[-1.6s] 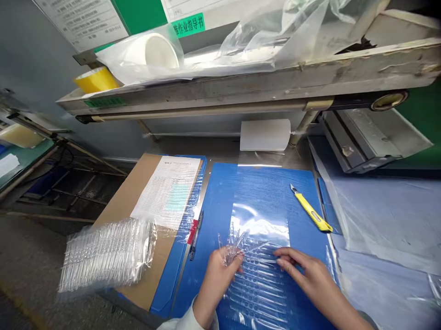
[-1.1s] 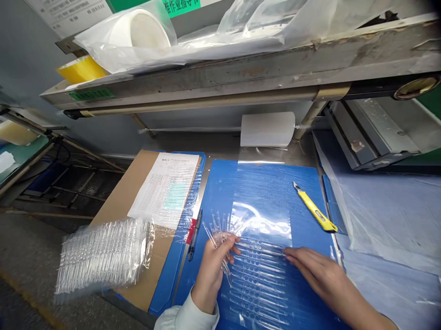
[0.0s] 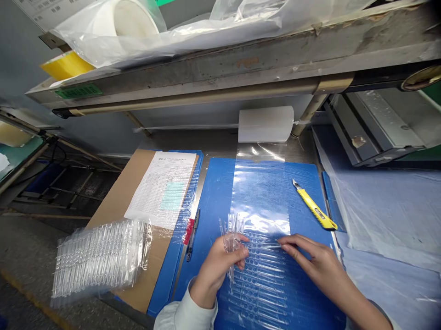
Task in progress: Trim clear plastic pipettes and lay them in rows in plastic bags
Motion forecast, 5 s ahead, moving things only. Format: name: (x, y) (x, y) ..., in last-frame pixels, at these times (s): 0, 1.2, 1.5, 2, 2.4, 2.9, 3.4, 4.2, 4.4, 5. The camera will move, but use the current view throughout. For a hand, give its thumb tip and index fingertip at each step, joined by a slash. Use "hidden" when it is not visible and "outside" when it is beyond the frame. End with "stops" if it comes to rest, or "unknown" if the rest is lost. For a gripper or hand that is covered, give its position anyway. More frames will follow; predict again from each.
bunch of clear plastic pipettes: (232, 237) (239, 241) (221, 229) (231, 236) (235, 236) (229, 235) (240, 244) (263, 257) (263, 256) (220, 222)
left hand: (251, 249)/(249, 242) (254, 246)/(253, 243) (233, 228)/(233, 226) (243, 236)/(245, 239) (244, 233)/(248, 243) (241, 233)/(246, 239) (250, 247)/(253, 262) (247, 263)/(258, 269) (249, 263)/(259, 270) (234, 220)/(237, 225)
right hand: (284, 246)/(277, 246) (280, 234)/(276, 239) (288, 244)/(281, 244) (282, 233)/(277, 225) (282, 243)/(274, 244) (280, 228)/(276, 222) (282, 235)/(276, 228) (283, 228)/(280, 231) (282, 230)/(272, 227) (289, 230)/(281, 227)

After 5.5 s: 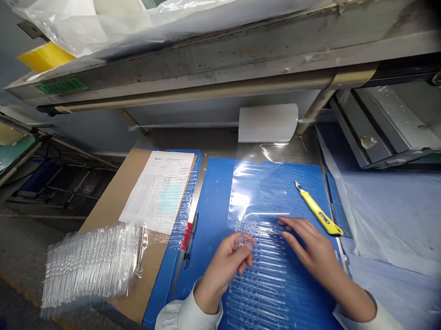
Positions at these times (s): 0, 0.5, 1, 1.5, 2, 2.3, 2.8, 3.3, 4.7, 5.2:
yellow utility knife: (319, 212) (319, 212) (319, 212) (319, 212) (319, 212) (319, 212) (319, 212) (315, 199) (317, 221) (317, 221)
bunch of clear plastic pipettes: (242, 238) (230, 235) (227, 231) (236, 241) (227, 235) (215, 229) hidden hidden hidden (191, 276)
clear plastic sheet with rows of pipettes: (259, 274) (259, 274) (259, 274) (259, 274) (259, 274) (259, 274) (259, 274) (259, 274) (259, 274) (230, 297)
left hand: (253, 242)/(256, 243) (238, 229)/(240, 233) (240, 230)/(242, 233) (249, 241)/(249, 247) (241, 233)/(241, 238) (227, 224)/(228, 226) (239, 239)/(255, 226) (233, 234)/(250, 218) (208, 250)/(226, 231) (193, 270)/(199, 252)
right hand: (283, 232)/(276, 220) (288, 241)/(281, 239) (282, 225)/(277, 221) (279, 236)/(274, 240) (289, 239)/(279, 238) (289, 224)/(283, 221) (288, 220)/(283, 215) (312, 203)/(309, 201) (258, 216)/(257, 215) (248, 251)/(257, 261)

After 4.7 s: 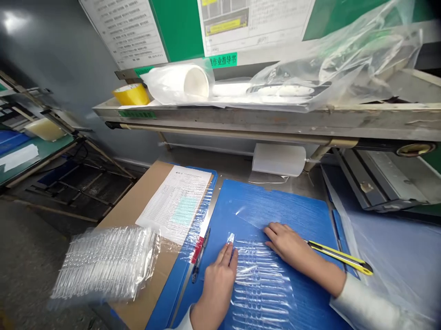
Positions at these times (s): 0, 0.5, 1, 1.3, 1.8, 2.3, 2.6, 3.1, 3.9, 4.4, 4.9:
yellow utility knife: (340, 257) (340, 257) (340, 257) (340, 257) (340, 257) (340, 257) (340, 257) (340, 257) (323, 249) (336, 263) (336, 263)
bunch of clear plastic pipettes: hidden (200, 289) (166, 264) (144, 248) (203, 203) (240, 174) (248, 177) (243, 203) (238, 281) (234, 299) outside
clear plastic sheet with rows of pipettes: (260, 284) (245, 307) (227, 303) (189, 225) (188, 218) (188, 214) stops
clear plastic film sheet: (269, 180) (269, 180) (269, 180) (269, 180) (270, 181) (270, 183) (264, 211) (269, 230) (270, 260) (265, 255) (272, 283)
left hand: (219, 266)/(236, 250) (204, 283)/(210, 266) unknown
right hand: (269, 240)/(268, 239) (263, 266)/(270, 278) (277, 260)/(297, 267) (215, 181)/(226, 182) (198, 183)/(201, 183) (297, 178)/(295, 183) (285, 192)/(285, 197) (300, 221)/(301, 223) (326, 249)/(324, 249) (301, 292)/(296, 275) outside

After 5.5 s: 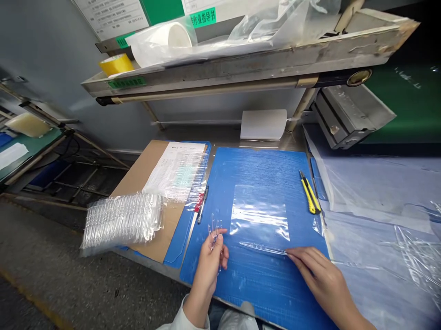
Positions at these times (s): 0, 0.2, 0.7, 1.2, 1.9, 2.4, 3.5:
bunch of clear plastic pipettes: (216, 238) (223, 246) (276, 282) (344, 292) outside outside outside
left hand: (226, 235)/(227, 235) (234, 247)/(232, 248) (293, 303)/(289, 309) outside (439, 311)/outside (427, 296)/(436, 310) outside
right hand: (293, 259)/(285, 256) (284, 260)/(278, 257) outside outside outside outside unknown

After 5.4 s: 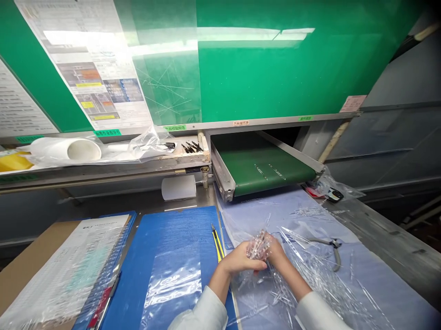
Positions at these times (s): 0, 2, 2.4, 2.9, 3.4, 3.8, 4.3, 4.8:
bunch of clear plastic pipettes: (259, 247) hidden outside outside outside outside outside outside
right hand: (254, 232)/(255, 231) (209, 318)/(202, 312) outside outside outside outside outside outside

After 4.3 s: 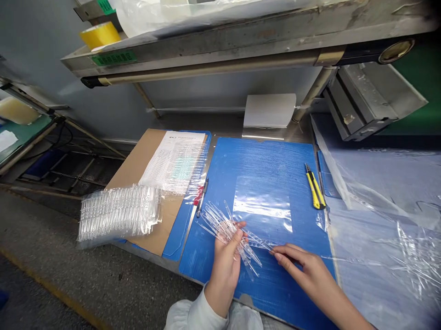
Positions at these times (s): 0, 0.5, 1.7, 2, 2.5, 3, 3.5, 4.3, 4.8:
bunch of clear plastic pipettes: (229, 235) (226, 233) (229, 229) (227, 230) (222, 225) (232, 227) (233, 222) (229, 223) (214, 230)
left hand: (244, 231)/(238, 225) (241, 229)/(234, 225) (240, 222)/(235, 222) (235, 223)/(233, 222) (231, 221)/(229, 218) (239, 220)/(234, 214) (247, 222)/(239, 216) (242, 221)/(236, 218) (227, 225)/(223, 222)
right hand: (274, 253)/(268, 254) (287, 253)/(275, 245) (266, 254)/(263, 254) (281, 246)/(278, 248) (285, 239)/(279, 240) (275, 244)/(270, 238) (275, 235)/(275, 244) (283, 230)/(279, 235) (291, 237)/(285, 235)

